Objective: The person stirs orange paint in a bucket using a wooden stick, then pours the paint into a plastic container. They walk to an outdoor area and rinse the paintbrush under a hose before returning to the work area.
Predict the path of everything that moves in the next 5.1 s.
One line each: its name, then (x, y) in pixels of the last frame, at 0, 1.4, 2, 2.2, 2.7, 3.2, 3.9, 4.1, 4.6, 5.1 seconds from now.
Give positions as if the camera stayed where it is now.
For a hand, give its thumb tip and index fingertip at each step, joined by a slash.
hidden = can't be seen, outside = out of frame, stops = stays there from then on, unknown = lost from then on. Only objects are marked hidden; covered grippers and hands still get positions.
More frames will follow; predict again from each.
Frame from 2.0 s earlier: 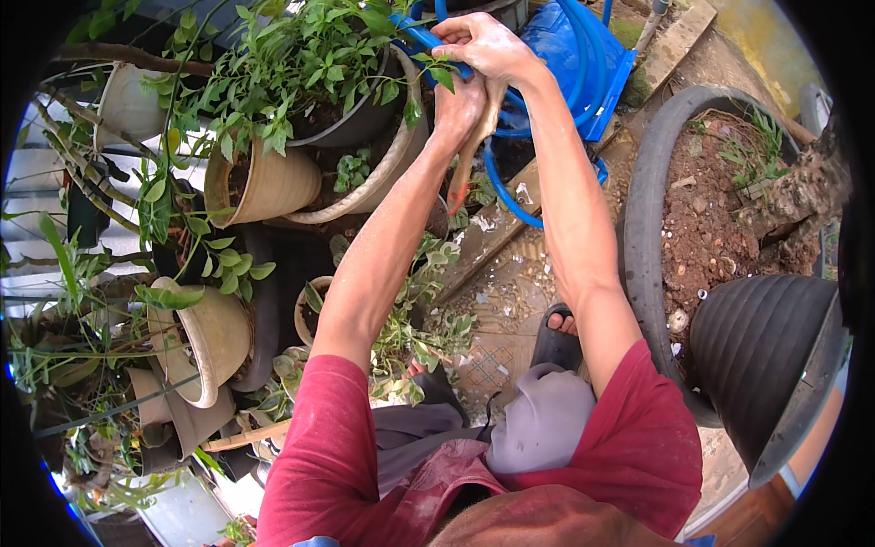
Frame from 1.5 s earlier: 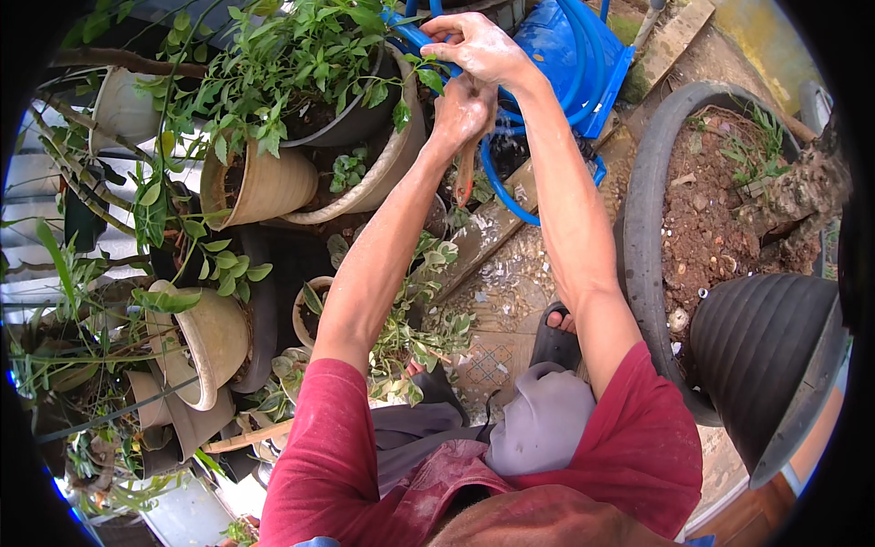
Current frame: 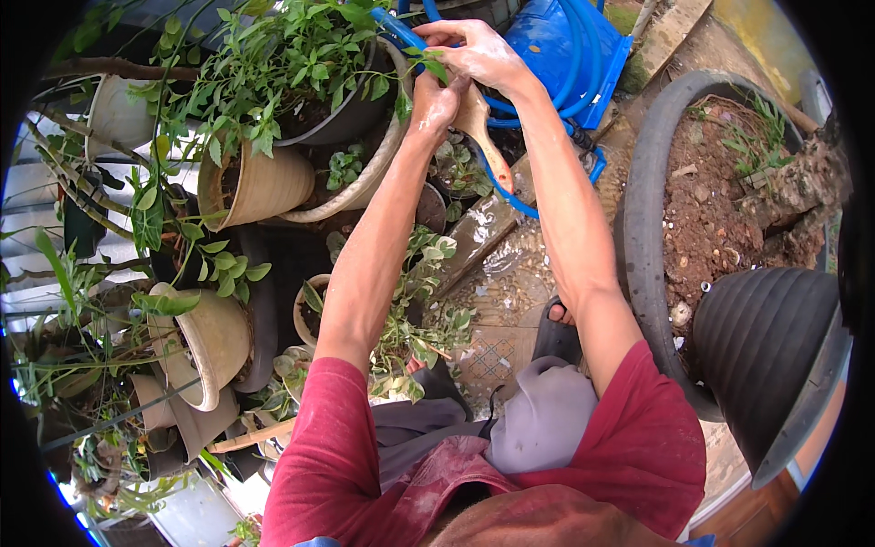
wooden-handled paintbrush: (474, 119) (468, 119) (461, 113) (466, 127) (439, 118) (443, 104) (455, 130) (452, 124) (463, 147) (449, 139)
blue garden hose: (407, 36) (418, 31) (409, 33) (410, 31) (402, 36) (405, 35) (402, 37) (400, 37) (404, 37) (418, 50)
left hand: (467, 73)/(459, 58) (434, 29)/(454, 43) (426, 32)/(447, 47) (431, 32)/(452, 45) (427, 37)/(445, 49) (430, 42)/(446, 55) (433, 56)/(451, 66) (424, 54)/(443, 64) (434, 55)/(453, 64) (443, 62)/(462, 72)
right hand: (427, 53)/(416, 37) (462, 65)/(457, 63) (481, 63)/(445, 49) (465, 65)/(449, 64) (468, 59)/(434, 62) (455, 78)/(456, 72) (465, 74)/(445, 69) (480, 74)/(445, 61) (463, 82)/(448, 93) (469, 84)/(452, 89)

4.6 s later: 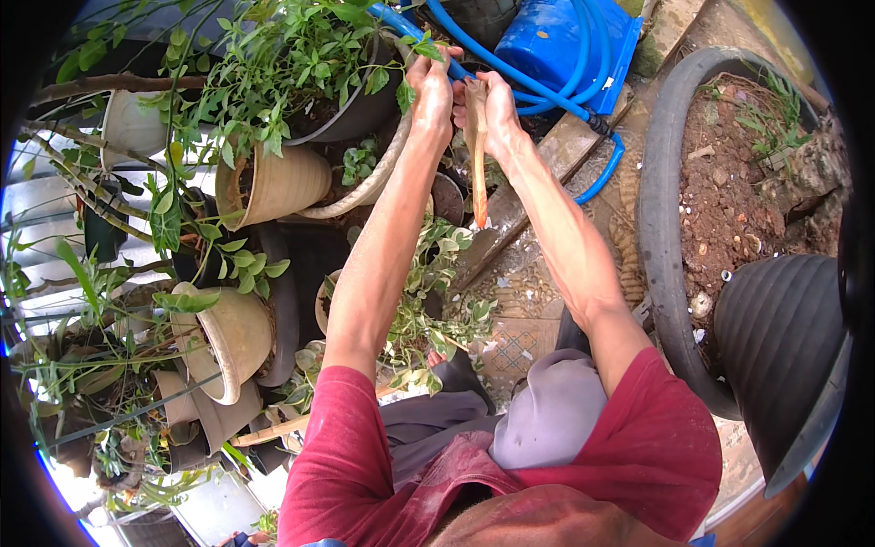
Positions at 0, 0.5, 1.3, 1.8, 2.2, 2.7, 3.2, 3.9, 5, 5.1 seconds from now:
wooden-handled paintbrush: (477, 137) (463, 130) (547, 168) (583, 162) (580, 137) (575, 146) (576, 131) (600, 138) (578, 148) (576, 146)
blue garden hose: (407, 30) (423, 42) (506, 86) (538, 85) (519, 82) (521, 77) (509, 76) (504, 72) (497, 77) (497, 75)
left hand: (440, 46)/(460, 54) (449, 52)/(470, 61) (526, 103)/(523, 109) (556, 114)/(544, 116) (540, 103)/(530, 111) (543, 102)/(529, 104) (528, 107)/(521, 109) (530, 98)/(514, 106) (525, 101)/(512, 112) (525, 102)/(512, 112)
right hand: (472, 72)/(458, 84) (479, 73)/(462, 79) (531, 138)/(525, 134) (581, 167)/(589, 173) (583, 150)/(588, 146) (575, 150)/(584, 155) (559, 137)/(568, 135) (582, 150)/(588, 146) (564, 152)/(579, 146) (564, 156)/(580, 150)

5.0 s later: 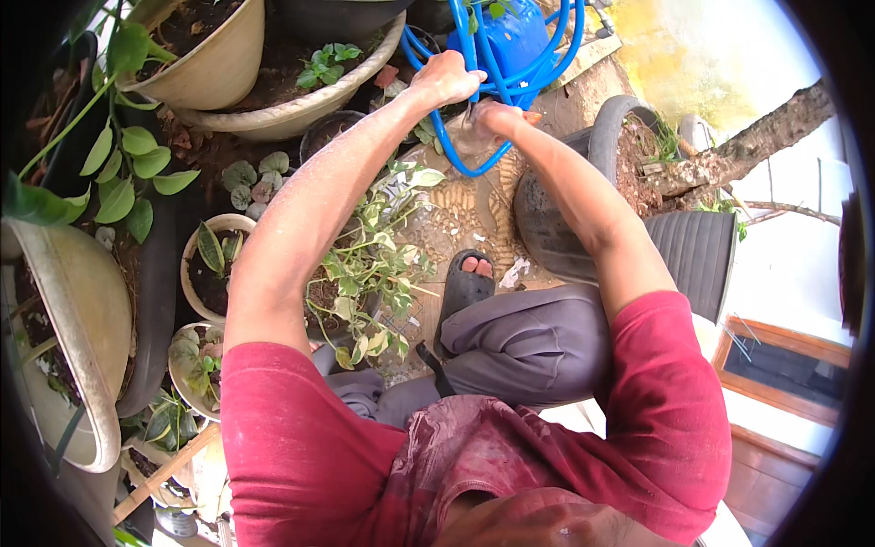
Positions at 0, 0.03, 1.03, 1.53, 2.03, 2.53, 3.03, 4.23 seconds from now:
wooden-handled paintbrush: (485, 126) (484, 124) (498, 128) (494, 131) (463, 116) (489, 131) (471, 124) (469, 122)
right hand: (474, 126)/(483, 125) (474, 130)/(483, 128) (488, 134)/(491, 129) (485, 136)/(487, 133) (454, 114)/(469, 122) (476, 134)/(476, 129) (456, 113)/(473, 124) (458, 108)/(471, 121)

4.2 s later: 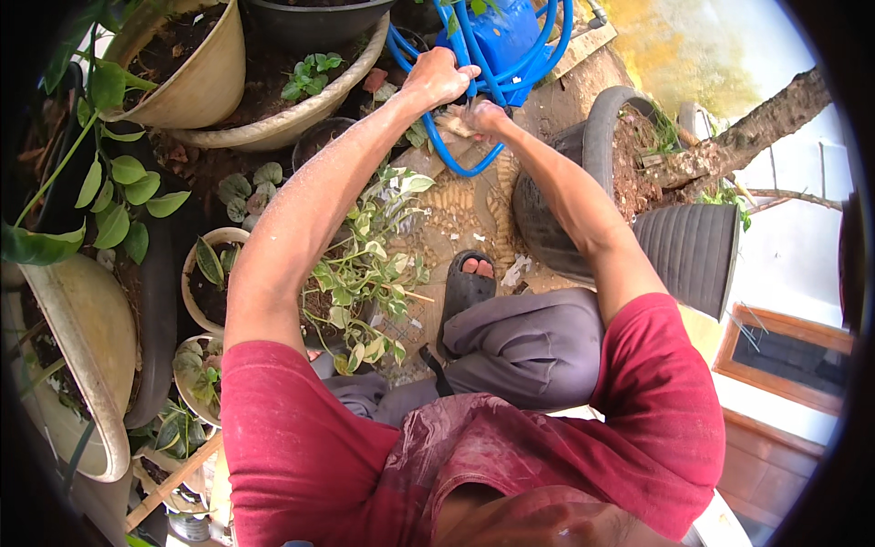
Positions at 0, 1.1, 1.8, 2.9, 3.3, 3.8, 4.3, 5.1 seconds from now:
wooden-handled paintbrush: (463, 124) (461, 124) (474, 116) (486, 124) (484, 120) (468, 137) (478, 120) (469, 131)
right hand: (451, 111)/(466, 124) (445, 108)/(459, 125) (468, 123)/(469, 122) (460, 110)/(479, 119) (461, 119)/(464, 115) (456, 119)/(467, 145) (481, 119)/(484, 121) (467, 119)/(478, 127)

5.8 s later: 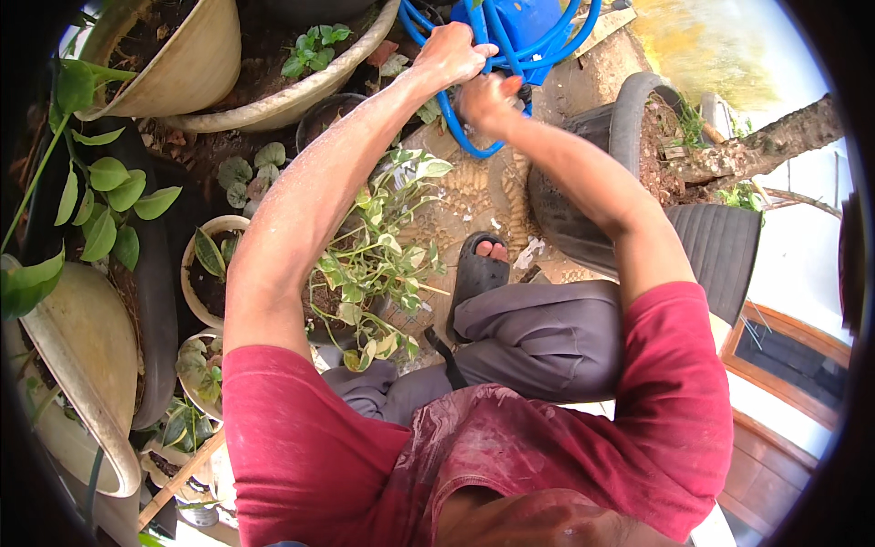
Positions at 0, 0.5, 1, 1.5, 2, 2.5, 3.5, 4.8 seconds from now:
wooden-handled paintbrush: (485, 96) (475, 94) (499, 103) (499, 100) (503, 99) (488, 106) (452, 97) (453, 111)
blue garden hose: (480, 27) (477, 32) (484, 30) (480, 27) (486, 26) (514, 25) (481, 21) (470, 12)
left hand: (498, 53)/(463, 56) (494, 51)/(463, 55) (503, 50)/(468, 56) (498, 49)/(465, 52) (504, 49)/(471, 50) (535, 45)/(507, 51) (499, 51)/(466, 57) (490, 43)/(459, 47)
right hand: (474, 109)/(476, 103) (463, 76)/(481, 80) (482, 97)/(490, 100) (490, 111)/(493, 108) (500, 96)/(506, 91) (482, 97)/(472, 101) (446, 98)/(441, 103) (442, 72)/(427, 65)

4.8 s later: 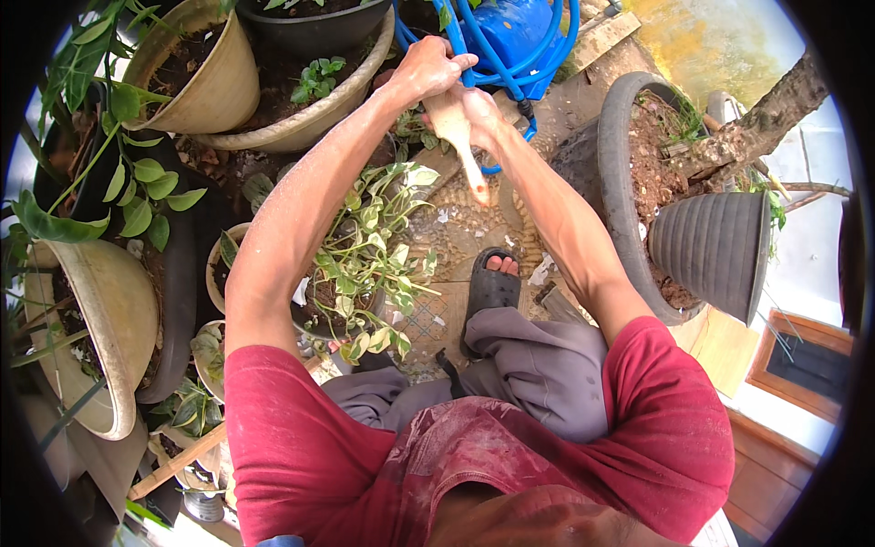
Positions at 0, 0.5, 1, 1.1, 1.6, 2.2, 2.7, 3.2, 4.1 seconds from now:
wooden-handled paintbrush: (454, 130) (448, 126) (505, 119) hidden hidden hidden hidden (472, 114) (424, 102)
blue garden hose: (455, 36) (449, 34) (426, 35) (429, 36) (415, 31) (414, 25) (406, 25) (415, 23) (450, 3)
left hand: (476, 62)/(451, 69) (472, 59)/(452, 74) (413, 55)/(437, 76) (426, 66)/(444, 85) (439, 86)/(438, 108) (446, 81)/(435, 103) (429, 98)/(427, 111) (407, 75)/(421, 80) (470, 12)/(458, 20)
right hand: (440, 94)/(428, 89) (446, 68)/(431, 80) (437, 51)/(432, 59) (429, 59)/(452, 62) (403, 40)/(424, 41) (404, 37)/(429, 45) (396, 35)/(417, 43) (413, 38)/(416, 45) (442, 65)/(426, 74)

